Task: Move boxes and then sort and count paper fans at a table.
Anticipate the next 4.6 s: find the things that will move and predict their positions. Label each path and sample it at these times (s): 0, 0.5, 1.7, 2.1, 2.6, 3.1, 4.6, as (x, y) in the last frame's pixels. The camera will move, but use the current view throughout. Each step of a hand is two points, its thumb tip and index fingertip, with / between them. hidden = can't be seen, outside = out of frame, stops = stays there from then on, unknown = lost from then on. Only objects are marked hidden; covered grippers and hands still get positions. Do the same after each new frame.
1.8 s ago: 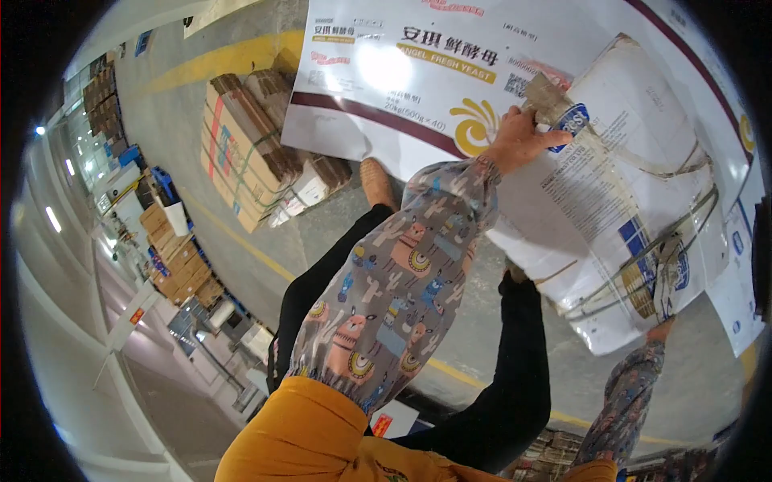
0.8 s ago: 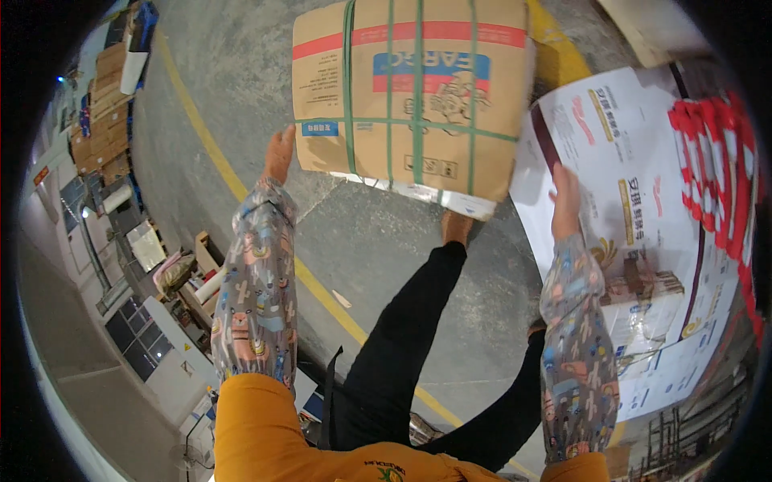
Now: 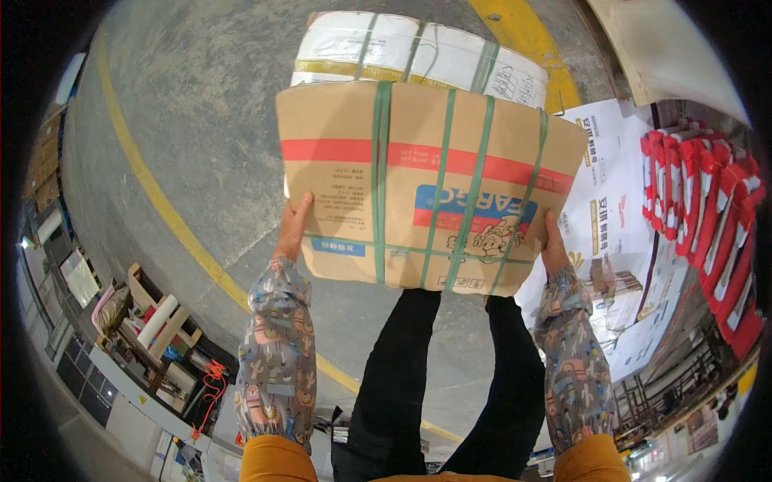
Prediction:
brown Fargo cardboard bundle with green straps: (425, 187) (463, 197) hidden hidden hidden (747, 311) (743, 307)
left hand: (313, 194)/(310, 194) (270, 216)/(271, 204) unknown
right hand: (557, 210)/(541, 202) (577, 257)/(566, 236) (701, 411)/(700, 389) (708, 400)/(707, 379) (710, 385)/(706, 366) (706, 383)/(700, 363) (710, 385)/(707, 365)

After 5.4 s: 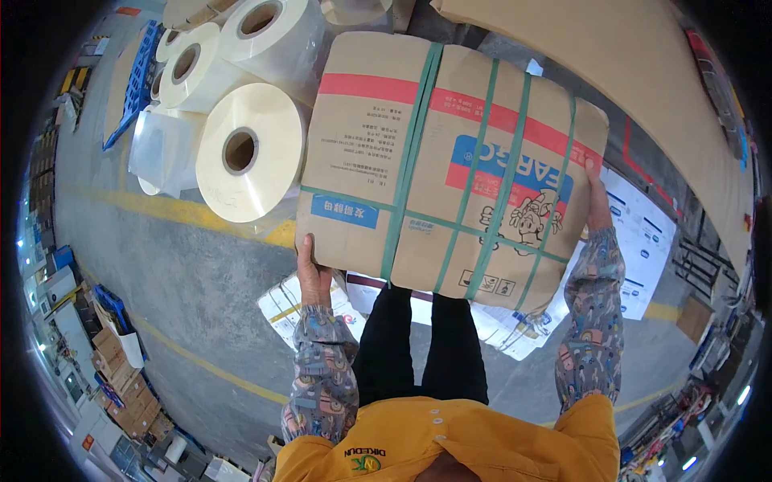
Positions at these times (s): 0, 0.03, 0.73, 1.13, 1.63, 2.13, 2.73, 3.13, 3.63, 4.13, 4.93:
white strapped bundle of flattened boxes with blue Best logo: (519, 329) (519, 329) (519, 329) (519, 329) (519, 329) (519, 329) (519, 329) (519, 329) (519, 329) (519, 329) (512, 307)
brown Fargo cardboard bundle with green straps: (449, 169) (449, 170) (440, 166) (442, 171) (446, 176) (475, 184) (475, 191) stops
left hand: (305, 236)/(311, 223) (304, 237)/(309, 224) (296, 240)/(296, 229) (296, 237)/(300, 224) (288, 240)/(295, 228) (339, 222)/(303, 201) (520, 219)/(522, 178) (502, 203)/(499, 163) (540, 291)/(556, 254) (464, 350)/(470, 337) (413, 390)/(410, 382)
right hand: (589, 162)/(572, 161) (588, 161)/(571, 160) (588, 163)/(571, 162) (588, 165)/(572, 164) (593, 172)/(571, 166) (591, 196)/(566, 177) (539, 265)/(515, 246) (511, 279)/(488, 266) (480, 350)/(464, 344) (483, 362)/(482, 363) (495, 312)/(499, 313)

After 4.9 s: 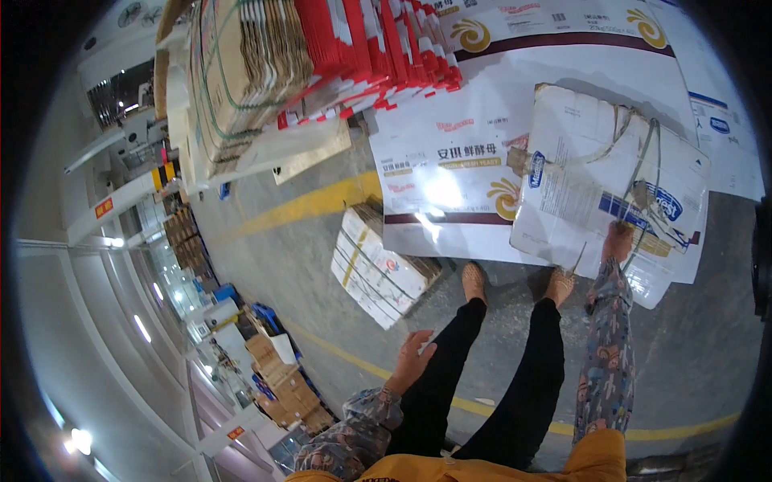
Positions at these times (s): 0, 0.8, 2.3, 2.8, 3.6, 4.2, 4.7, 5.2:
white strapped bundle of flattened boxes with blue Best logo: (609, 190) (603, 193) (352, 288) (367, 255) (367, 255) hidden hidden hidden
left hand: (436, 347)/(433, 334) (441, 361)/(439, 351) (379, 351)/(387, 344) (410, 330)/(409, 325) (509, 347)/(508, 330) unknown
right hand: (612, 224)/(623, 226) (639, 226)/(633, 241) (340, 318)/(349, 321) (446, 344)/(455, 347) (647, 410)/(643, 407) (684, 438)/(679, 438) unknown

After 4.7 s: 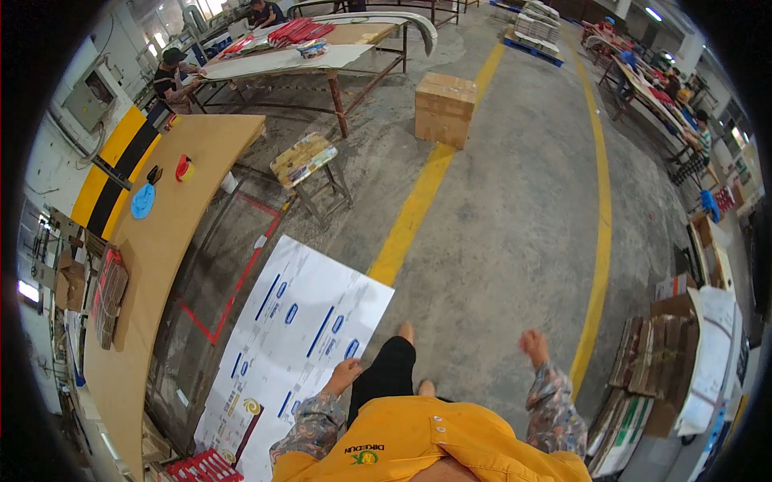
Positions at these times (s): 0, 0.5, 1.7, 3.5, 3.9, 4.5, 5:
left hand: (366, 365)/(364, 358) (405, 216)/(403, 215) (480, 84)/(477, 87) (354, 41)/(356, 44) (346, 37)/(349, 42) (333, 34)/(328, 41) (333, 35)/(330, 40)
right hand: (530, 340)/(530, 342) (536, 315)/(538, 317) (567, 143)/(570, 147) (341, 26)/(342, 32) (339, 32)/(341, 35) (350, 30)/(351, 34) (347, 30)/(347, 34)

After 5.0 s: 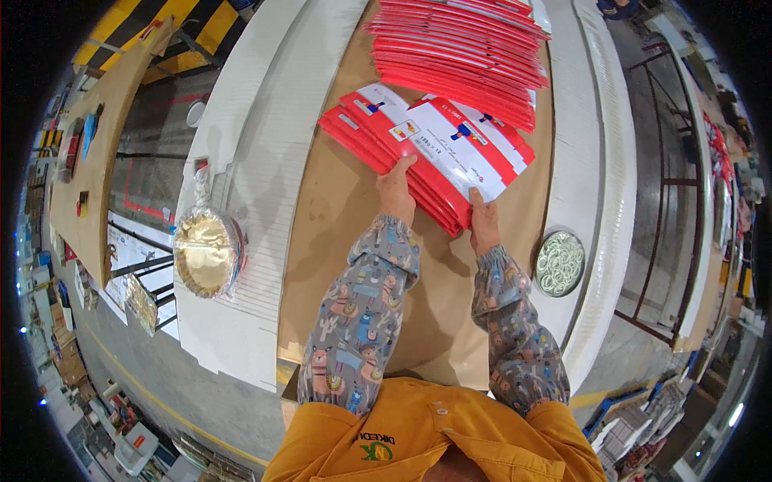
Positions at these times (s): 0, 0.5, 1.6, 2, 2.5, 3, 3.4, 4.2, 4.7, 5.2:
stack of red and white folded cartons: (432, 151) (363, 202) (400, 263) (408, 244) (403, 241) (407, 242) (409, 240) (408, 225) (393, 233) (400, 312)
small batch of red and white folded cartons: hidden hidden hidden hidden (456, 95) (460, 94) (461, 80) hidden hidden hidden
left hand: (414, 160)/(399, 153) (357, 253)/(333, 219) (372, 279)/(356, 249) (357, 217)/(354, 208) (357, 219)/(354, 214) (359, 219)/(354, 215) (363, 215)/(361, 213) (369, 201)/(355, 210) (354, 219)/(348, 205) (391, 360)/(342, 298)
right hand: (474, 190)/(475, 185) (441, 258)/(476, 214) (408, 268)/(415, 248) (457, 136)/(473, 127) (536, 89)/(534, 81) (537, 93)/(535, 79) (505, 140)/(504, 136) (408, 301)/(396, 261) (392, 293)/(397, 249) (397, 324)/(409, 289)

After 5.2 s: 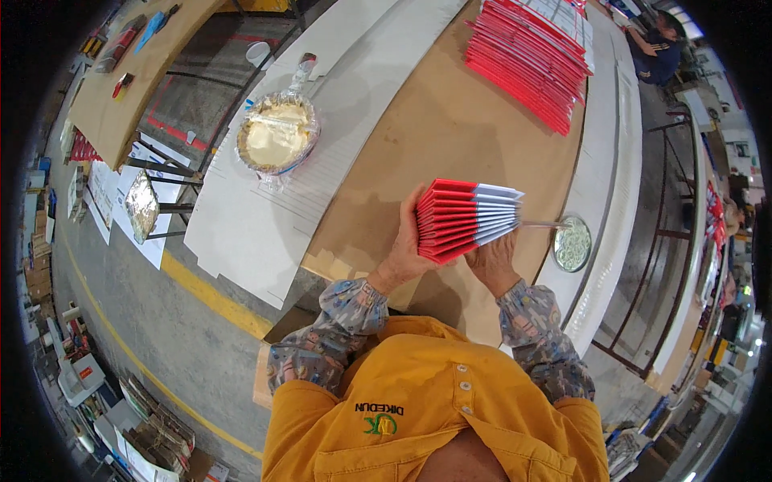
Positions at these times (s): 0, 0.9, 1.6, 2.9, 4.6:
left hand: (455, 256)/(427, 193) (457, 230)/(437, 207) (454, 227)/(435, 215) (458, 235)/(442, 217) (416, 182)/(412, 183)
right hand: (454, 238)/(474, 206) (488, 260)/(490, 237) (486, 261)/(492, 255) (462, 251)/(485, 226) (422, 178)/(429, 162)

